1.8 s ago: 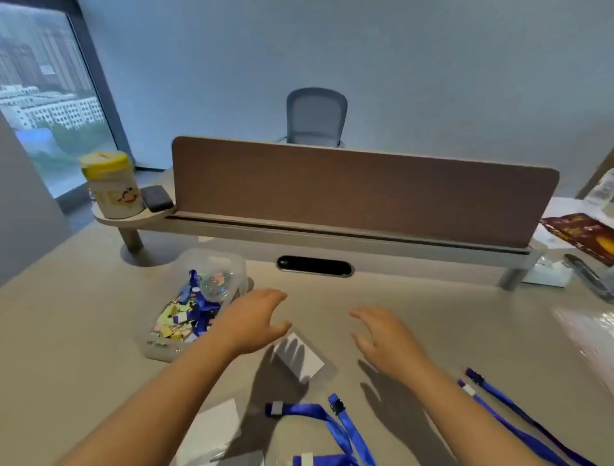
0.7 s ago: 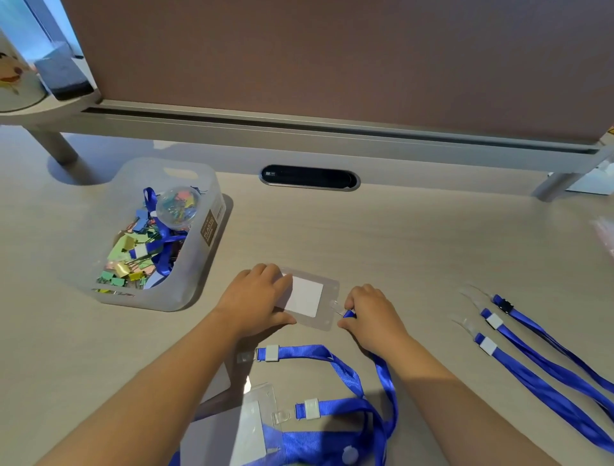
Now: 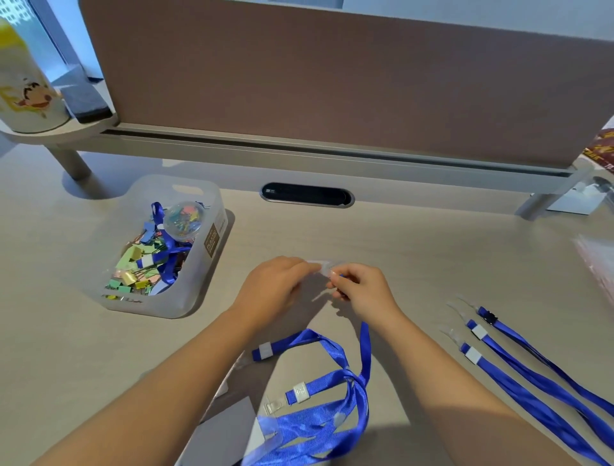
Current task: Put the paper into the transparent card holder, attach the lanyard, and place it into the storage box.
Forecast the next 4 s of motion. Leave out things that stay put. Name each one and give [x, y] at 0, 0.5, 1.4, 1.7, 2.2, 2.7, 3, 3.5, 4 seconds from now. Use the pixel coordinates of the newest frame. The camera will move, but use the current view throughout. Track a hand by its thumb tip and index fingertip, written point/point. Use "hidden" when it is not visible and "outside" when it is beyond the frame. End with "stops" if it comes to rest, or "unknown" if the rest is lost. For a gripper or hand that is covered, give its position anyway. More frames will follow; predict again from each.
transparent card holder with white paper: [317, 274] [318, 276] [318, 165] outside [283, 13] [304, 114] [312, 230] [327, 301] [352, 320]
blue lanyard: [366, 356] [354, 335] [346, 266] [374, 215] [414, 221] [403, 275] [398, 369] [368, 363] [368, 337]
left hand: [302, 280]/[316, 270] [326, 246]/[318, 244] [307, 83]/[314, 95] [292, 12]/outside [283, 45]/[293, 31] [285, 120]/[294, 112] [291, 226]/[297, 212] [303, 280]/[310, 269] [323, 296]/[330, 285]
right hand: [330, 273]/[324, 279] [326, 243]/[313, 249] [319, 97]/[303, 116] outside [313, 39]/[317, 69] [342, 119]/[343, 138] [365, 243]/[360, 228] [359, 339]/[355, 298] [372, 349]/[361, 320]

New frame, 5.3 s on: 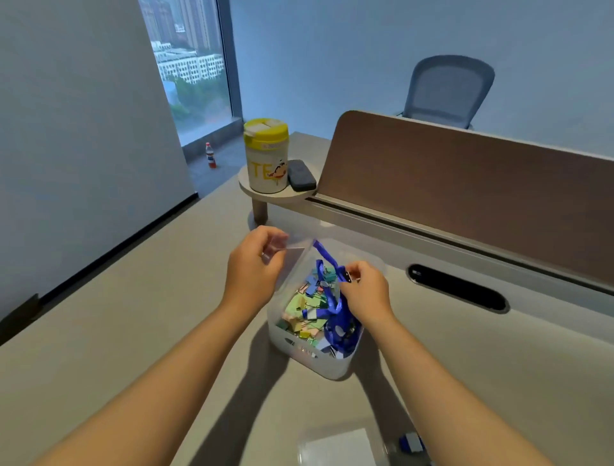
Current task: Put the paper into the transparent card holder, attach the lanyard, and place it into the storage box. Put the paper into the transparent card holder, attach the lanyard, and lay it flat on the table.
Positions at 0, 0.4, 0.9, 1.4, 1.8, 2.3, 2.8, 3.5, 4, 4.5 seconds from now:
transparent card holder with white paper: [291, 255] [343, 262] outside outside outside outside outside outside outside outside
blue lanyard: [338, 303] [333, 323] stops
left hand: [282, 243]/[286, 234] [336, 256]/[342, 248] outside outside outside outside outside outside outside outside
right hand: [343, 278]/[340, 268] [376, 297]/[377, 282] outside outside outside outside outside outside outside outside

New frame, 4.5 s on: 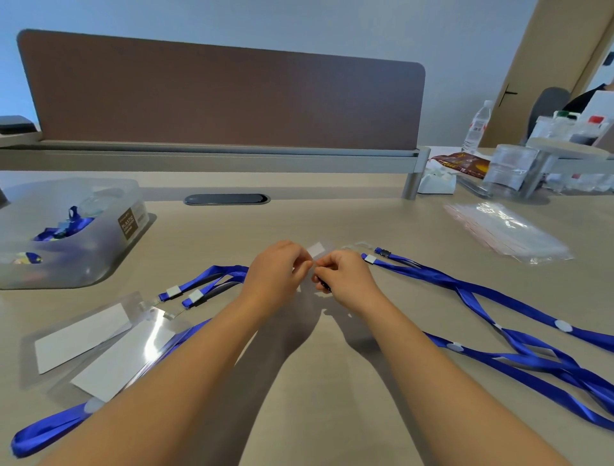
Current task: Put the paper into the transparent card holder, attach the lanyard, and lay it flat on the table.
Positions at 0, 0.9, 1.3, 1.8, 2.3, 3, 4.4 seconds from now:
transparent card holder with white paper: [314, 253] [307, 266] [300, 252] [266, 214] [239, 175] [200, 223] [188, 207]
blue lanyard: [459, 349] [452, 349] [465, 356] [364, 309] [333, 241] [303, 208] [298, 203]
left hand: [309, 255]/[309, 257] [303, 244]/[306, 243] [310, 250]/[308, 241] [257, 210]/[263, 201] [222, 170]/[229, 164] [198, 221]/[204, 215] [268, 215]/[252, 210]
right hand: [316, 268]/[308, 274] [312, 249]/[301, 253] [313, 244]/[302, 248] [295, 258]/[297, 246] [288, 186]/[281, 183] [256, 213]/[252, 219] [309, 212]/[316, 200]

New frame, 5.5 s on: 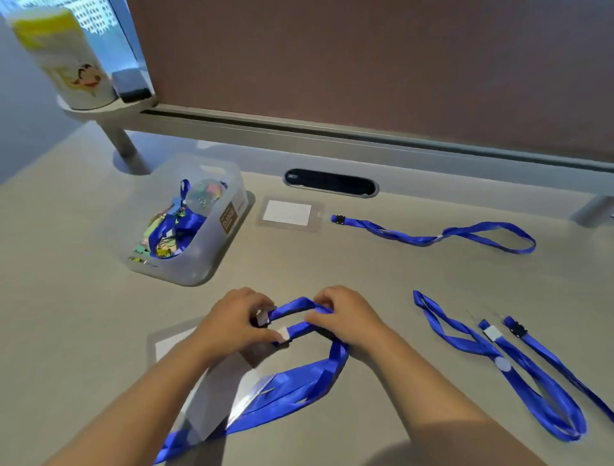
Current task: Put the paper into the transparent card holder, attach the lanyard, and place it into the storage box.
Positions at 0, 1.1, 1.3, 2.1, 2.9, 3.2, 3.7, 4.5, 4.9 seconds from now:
transparent card holder with white paper: [176, 344] [290, 291] [287, 282] [301, 267] [295, 269] [284, 256] [286, 174] [255, 77] [269, 145]
blue lanyard: [302, 306] [357, 332] [346, 323] [355, 320] [339, 296] [333, 286] [330, 222] [388, 228] [353, 252]
left hand: [290, 336]/[278, 308] [302, 307]/[290, 264] [305, 291]/[293, 251] [309, 249]/[306, 237] [300, 220]/[299, 227] [293, 212]/[300, 215] [278, 123]/[291, 113] [249, 60]/[253, 59] [261, 132]/[266, 128]
right hand: [305, 313]/[312, 309] [307, 277]/[307, 281] [302, 266]/[298, 262] [314, 252]/[305, 255] [306, 223]/[302, 229] [303, 217]/[293, 223] [301, 112]/[291, 119] [277, 69]/[282, 77] [295, 157]/[304, 169]

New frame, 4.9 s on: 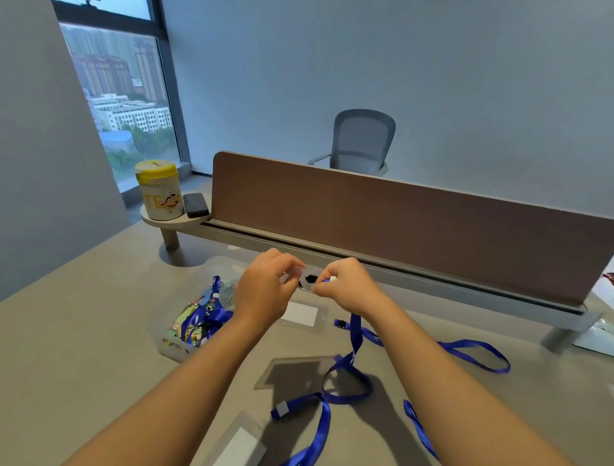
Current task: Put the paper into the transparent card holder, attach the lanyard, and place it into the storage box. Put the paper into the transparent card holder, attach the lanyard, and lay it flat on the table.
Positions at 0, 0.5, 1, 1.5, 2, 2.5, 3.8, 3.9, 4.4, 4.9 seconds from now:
transparent card holder with white paper: [299, 277] [324, 351] [322, 363] [316, 364] [292, 317] [177, 262] [386, 372] [385, 373] [410, 384] [407, 399]
blue lanyard: [352, 360] [350, 387] [346, 381] [353, 398] [327, 337] [221, 273] [208, 306] stops
blue lanyard: [417, 423] [417, 423] [417, 423] [417, 423] hidden hidden outside outside outside outside
left hand: [296, 268]/[299, 266] [325, 344]/[327, 339] [320, 355]/[324, 352] [316, 357]/[319, 351] [288, 314]/[289, 307] [164, 260]/[171, 256] [386, 373]/[387, 368] [388, 374]/[388, 371] [416, 384]/[418, 377] [402, 379]/[409, 375]
right hand: [316, 285]/[320, 292] [358, 353]/[357, 346] [346, 407]/[347, 383] [356, 421]/[362, 423] [322, 336]/[329, 334] [208, 278]/[210, 277] [413, 419]/[419, 421] [411, 422]/[415, 423] [465, 444]/[467, 459] [436, 414]/[437, 420]

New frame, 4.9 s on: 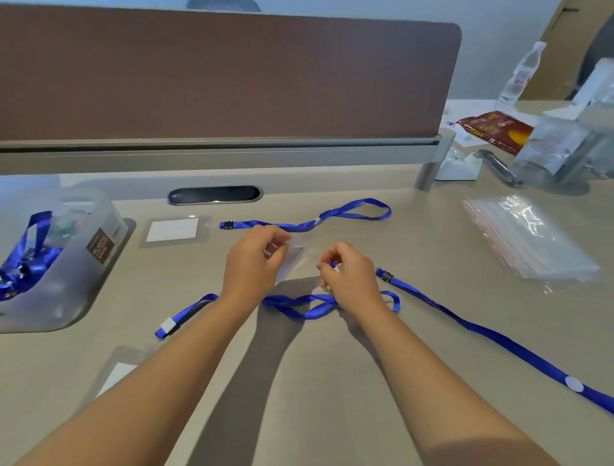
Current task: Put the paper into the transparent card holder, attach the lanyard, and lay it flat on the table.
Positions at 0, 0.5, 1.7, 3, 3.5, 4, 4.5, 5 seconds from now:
transparent card holder with white paper: [291, 258] [246, 347] [221, 344] [229, 314] [232, 316] [213, 285] [204, 256] [259, 136]
blue lanyard: [321, 306] [277, 427] [256, 434] [267, 424] [268, 418] [258, 430] [291, 370] [332, 232]
left hand: [281, 241]/[288, 235] [242, 312]/[249, 300] [221, 299]/[221, 295] [230, 298]/[236, 282] [230, 287]/[232, 287] [220, 288]/[224, 266] [184, 259]/[194, 237] [245, 138]/[258, 128]
right hand: [323, 262]/[321, 264] [272, 314]/[269, 290] [237, 296]/[243, 298] [242, 292]/[232, 295] [239, 294]/[230, 286] [236, 276]/[220, 286] [275, 279]/[270, 283] [320, 139]/[322, 151]

